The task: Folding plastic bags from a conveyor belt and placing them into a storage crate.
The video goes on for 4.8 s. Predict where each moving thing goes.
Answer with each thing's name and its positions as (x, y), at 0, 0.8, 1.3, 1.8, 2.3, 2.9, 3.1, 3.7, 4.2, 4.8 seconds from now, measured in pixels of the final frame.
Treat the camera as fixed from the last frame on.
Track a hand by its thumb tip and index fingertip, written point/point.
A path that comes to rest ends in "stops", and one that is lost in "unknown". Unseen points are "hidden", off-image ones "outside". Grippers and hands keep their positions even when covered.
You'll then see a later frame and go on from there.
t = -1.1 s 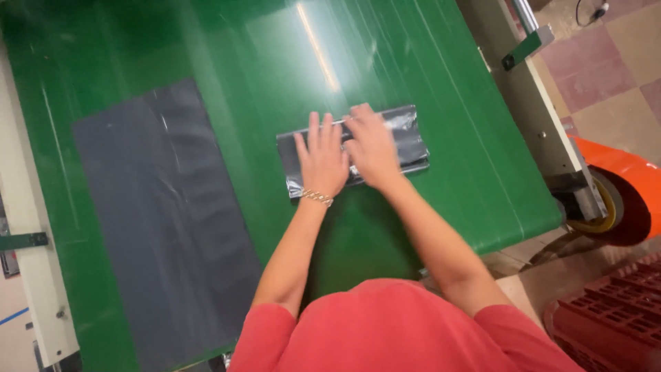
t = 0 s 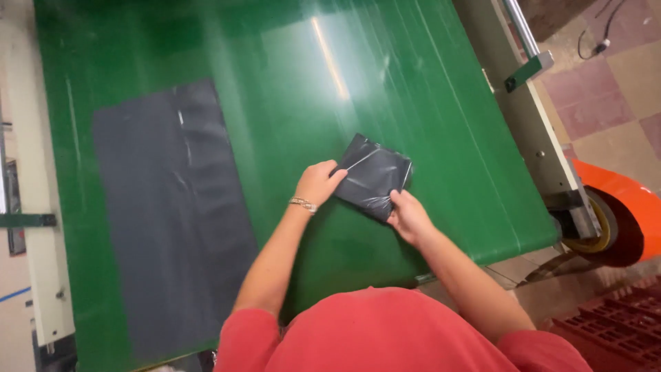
black plastic bag: (174, 222) (168, 218) (158, 218) (152, 243) (191, 165) (190, 166) (191, 165) (182, 194) (176, 191) (179, 196)
left hand: (348, 172)/(337, 174) (257, 336)/(230, 292) (216, 320)/(201, 301) (105, 328)/(103, 325) (122, 133)/(117, 129) (122, 140)/(149, 150) (106, 142)/(145, 151) (99, 189)/(112, 186) (140, 234)/(141, 229) (146, 241)/(145, 244)
right hand: (391, 192)/(389, 192) (267, 280)/(260, 267) (233, 292)/(225, 291) (236, 284)/(237, 284) (220, 116)/(224, 110) (215, 115)/(219, 99) (215, 117)/(223, 102) (225, 195)/(212, 196) (229, 192)/(226, 194) (194, 219)/(180, 204)

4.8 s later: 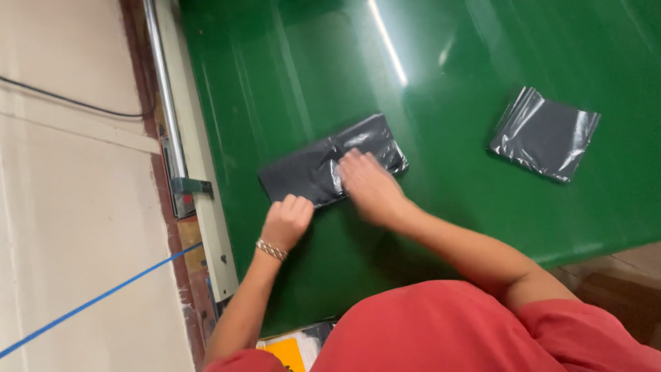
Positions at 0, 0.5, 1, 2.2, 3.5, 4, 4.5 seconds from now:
black plastic bag: (544, 134) (544, 134) (544, 134) outside outside outside outside
black plastic bag: (333, 163) (367, 173) (463, 169) outside outside outside outside
left hand: (309, 206)/(306, 210) (328, 151)/(344, 177) (446, 170)/(434, 164) outside outside outside outside
right hand: (355, 184)/(343, 168) (381, 202)/(376, 206) (462, 192)/(483, 175) outside outside outside outside

